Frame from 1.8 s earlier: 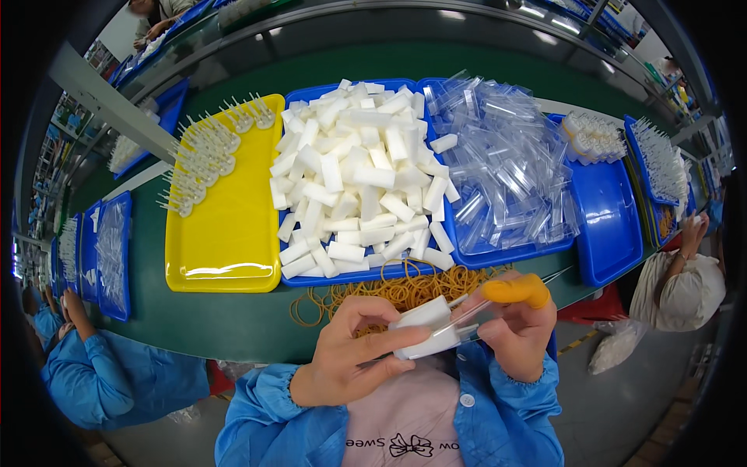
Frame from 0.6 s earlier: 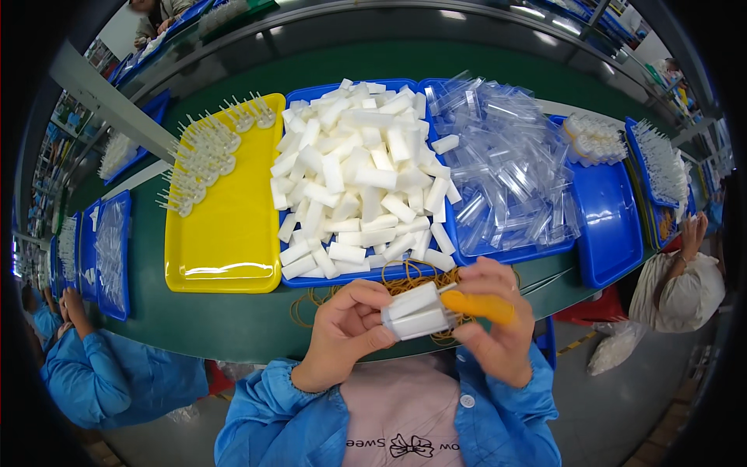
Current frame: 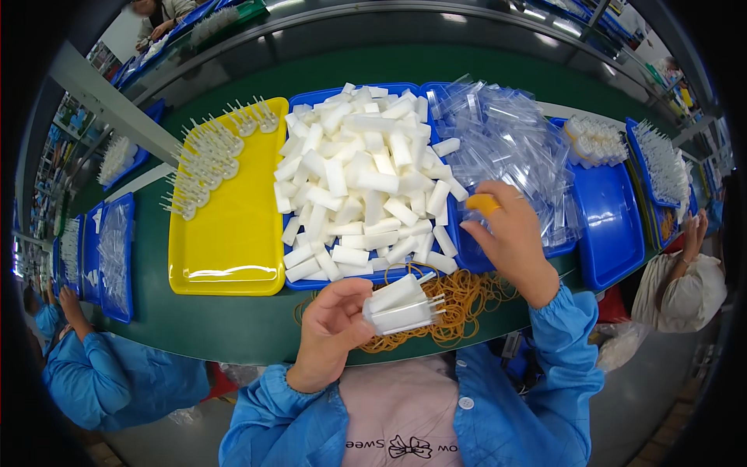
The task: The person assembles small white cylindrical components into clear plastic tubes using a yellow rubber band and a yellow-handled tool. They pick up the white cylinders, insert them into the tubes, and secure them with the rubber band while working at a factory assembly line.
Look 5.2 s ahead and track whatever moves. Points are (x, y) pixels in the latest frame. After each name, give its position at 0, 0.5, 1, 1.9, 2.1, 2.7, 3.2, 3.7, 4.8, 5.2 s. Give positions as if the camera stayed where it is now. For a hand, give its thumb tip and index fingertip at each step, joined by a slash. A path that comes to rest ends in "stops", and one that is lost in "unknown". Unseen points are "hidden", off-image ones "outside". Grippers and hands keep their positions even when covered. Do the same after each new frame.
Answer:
white pronged holder with foam blocks: (400, 306) (413, 306) (423, 310) (426, 318) (428, 312) (426, 294) (436, 320) (420, 307) stops
clear plastic sleeve: (469, 214) (461, 272) (469, 287) (462, 311) (465, 305) (447, 302) (441, 330) (426, 319) hidden hidden
clear plastic sleeve: hidden hidden hidden hidden hidden hidden hidden hidden (483, 267) (468, 276)
left hand: (372, 330)/(366, 282) (398, 340)/(385, 289) (408, 347)/(409, 307) (407, 351)/(426, 326) (409, 345)/(430, 318) (410, 332)/(402, 288) (413, 354)/(404, 306) (398, 338)/(389, 293) (403, 334)/(390, 289) (406, 337)/(398, 290)
right hand: (472, 225)/(474, 207) (475, 267)/(482, 243) (488, 274)/(484, 252) (479, 308)/(489, 276) (479, 300)/(489, 270) (477, 307)/(489, 273) (467, 332)/(478, 315) (463, 308)/(463, 285) (499, 272)/(506, 233) (481, 280)/(489, 243)

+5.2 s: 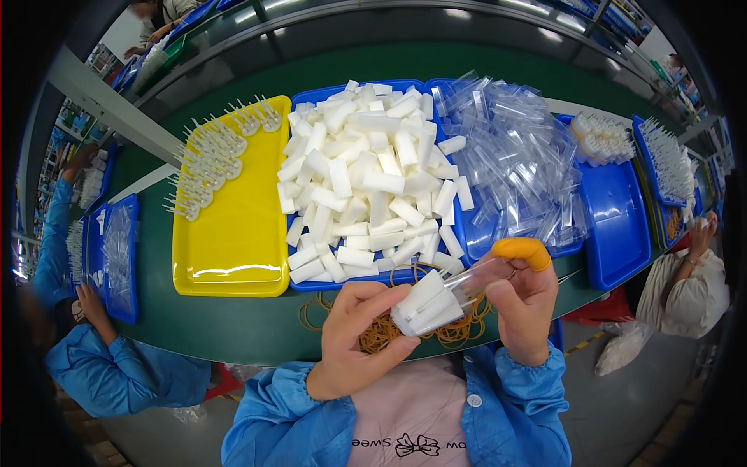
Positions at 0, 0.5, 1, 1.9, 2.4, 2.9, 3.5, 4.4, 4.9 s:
white pronged holder with foam blocks: (426, 306) (440, 311) (431, 293) (443, 321) (417, 299) (417, 297) (428, 305) (442, 319) (433, 334)
clear plastic sleeve: (475, 279) (472, 287) (472, 288) (448, 329) hidden hidden hidden hidden hidden
clear plastic sleeve: hidden hidden hidden hidden hidden (498, 231) (501, 273) (462, 310) (437, 327)
left hand: (412, 340)/(404, 292) (420, 344)/(436, 302) (413, 329)/(404, 292) (423, 352)/(418, 313) (393, 326)/(380, 275) (390, 323)/(378, 278) (409, 340)/(396, 300) (425, 351)/(433, 299) (428, 349)/(450, 304)
right hand: (488, 284)/(496, 245) (484, 295)/(489, 253) (493, 290)/(497, 263) (469, 334)/(481, 315) (511, 232)/(520, 207) (521, 238)/(516, 222) (517, 278)/(528, 238) (487, 313)/(496, 283) (450, 382)/(449, 297)

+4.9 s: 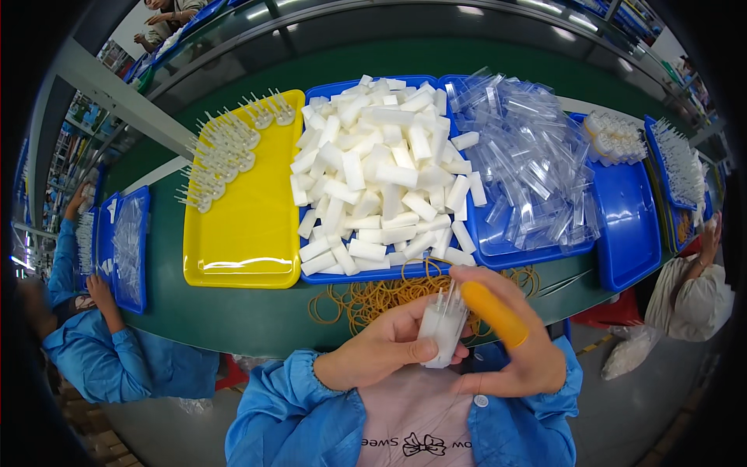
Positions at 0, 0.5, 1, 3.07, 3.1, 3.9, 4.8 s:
white pronged holder with foam blocks: (442, 329) (423, 328) (346, 297) (376, 317) (376, 321) (426, 349) (434, 364)
yellow rubber band: hidden hidden hidden (441, 324) (440, 327) hidden (440, 366)
left hand: (437, 343)/(461, 299) (420, 334)/(448, 301) (345, 303)/(367, 263) (406, 344)/(403, 301) (416, 349)/(407, 302) (436, 352)/(437, 273) (452, 368)/(470, 322)
right hand: (458, 378)/(460, 291) (422, 359)/(414, 310) (453, 269)/(449, 252) (496, 354)/(474, 316) (496, 341)/(471, 298) (424, 366)/(430, 336) (457, 367)/(431, 347)

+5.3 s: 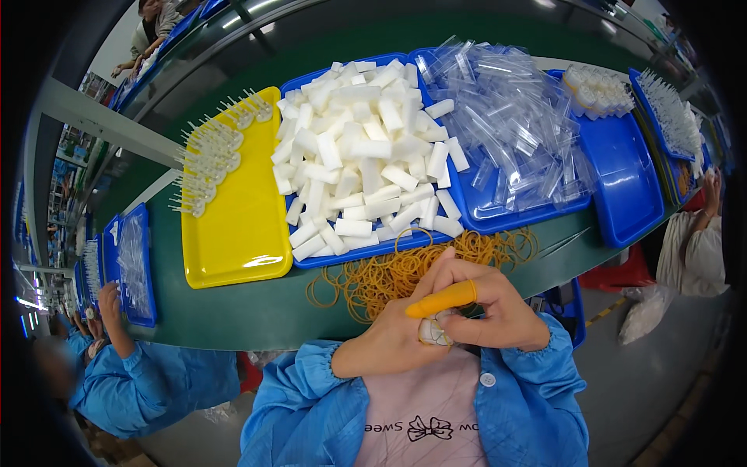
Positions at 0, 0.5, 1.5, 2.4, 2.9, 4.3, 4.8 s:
white pronged holder with foam blocks: (434, 330) (433, 329) (394, 292) (426, 306) (435, 306) stops
yellow rubber band: (437, 337) (422, 336) (399, 293) (427, 318) (427, 308) (437, 308) (436, 303)
metal tweezers: (561, 243) (561, 243) (560, 247) (597, 271) (540, 271) (511, 275) (512, 290)
left hand: (446, 335)/(451, 264) (445, 339)/(434, 256) (378, 298)/(411, 242) (417, 326)/(447, 270) (450, 336)/(449, 274) (454, 331)/(451, 267) (454, 325)/(447, 262)
right hand: (445, 328)/(421, 311) (428, 336)/(416, 307) (576, 239)/(578, 228) (587, 264)/(584, 262) (545, 262)/(528, 261) (509, 272)/(497, 274) (501, 285)/(492, 280)

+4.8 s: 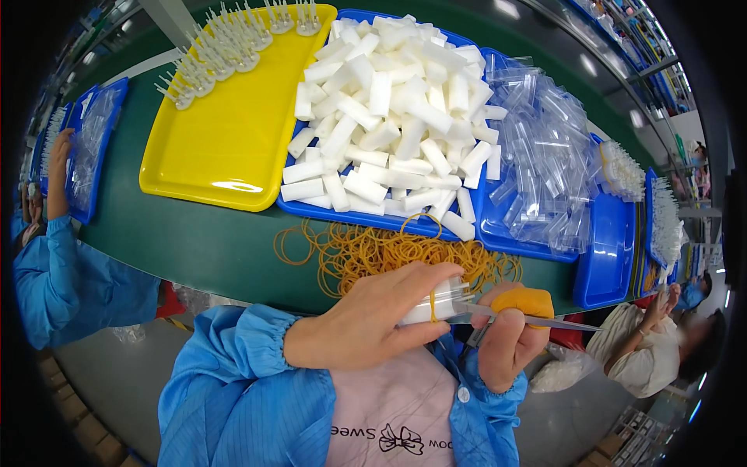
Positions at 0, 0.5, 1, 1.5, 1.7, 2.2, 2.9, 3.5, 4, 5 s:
white pronged holder with foam blocks: (432, 304) (422, 315) (410, 318) (405, 322) (405, 318) (393, 301) (398, 293) (391, 291) (411, 311) (407, 296)
yellow rubber band: (432, 305) (415, 325) (408, 328) (406, 328) (405, 324) (390, 304) (397, 295) (392, 289) (403, 322) (399, 308)
metal tweezers: (525, 319) (530, 296) (510, 294) (510, 287) (505, 284) (559, 292) (554, 271) (543, 308) (522, 295) (533, 290)
left hand: (442, 333)/(459, 267) (432, 319)/(448, 272) (422, 325)/(439, 291) (404, 301)/(434, 287) (405, 293)/(430, 282) (381, 252)/(431, 271) (390, 276)/(428, 255) (384, 294)/(421, 257) (427, 348)/(437, 283) (424, 330)/(427, 269)
right hand: (506, 309)/(498, 301) (526, 291)/(512, 287) (489, 296)/(469, 295) (504, 286)/(481, 284) (493, 282)/(476, 284) (544, 287)/(543, 279) (551, 283)/(559, 272) (546, 318)/(546, 311) (501, 304)/(497, 287) (504, 290)/(503, 274)

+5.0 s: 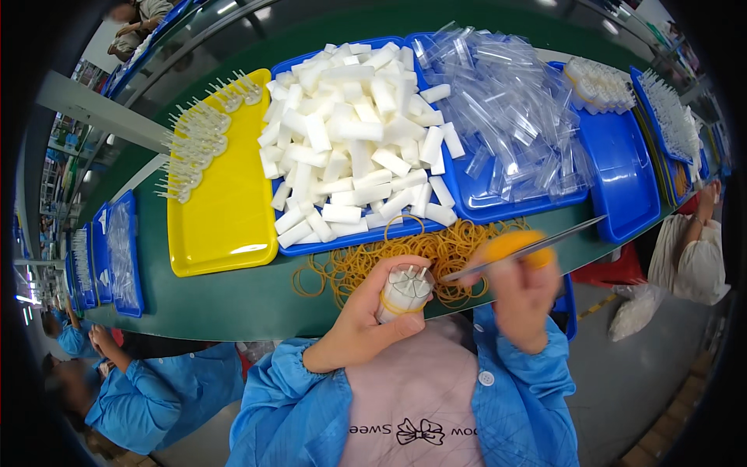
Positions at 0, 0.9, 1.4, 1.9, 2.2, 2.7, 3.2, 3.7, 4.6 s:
white pronged holder with foam blocks: (404, 295) (422, 310) (416, 316) (424, 310) (421, 308) (429, 311) (425, 300) (429, 300) (417, 299)
yellow rubber band: (400, 308) (422, 305) (416, 319) (425, 317) (420, 315) (428, 319) (424, 302) (428, 301) (417, 298)
metal tweezers: (525, 250) (554, 244) stops
left hand: (425, 322)/(420, 264) (400, 296)/(447, 288) (401, 311)/(427, 268) (414, 314)/(428, 266) (419, 326)/(426, 260) (424, 327)/(429, 263) (418, 310)/(426, 257) (422, 311)/(432, 260) (393, 297)/(442, 268)
right hand: (490, 261)/(484, 246) (427, 350)/(436, 272) (427, 336)/(425, 292) (430, 332)/(432, 290) (428, 328)/(429, 287) (434, 328)/(431, 292) (431, 319)/(432, 278) (432, 329)/(434, 280) (441, 336)/(454, 254)

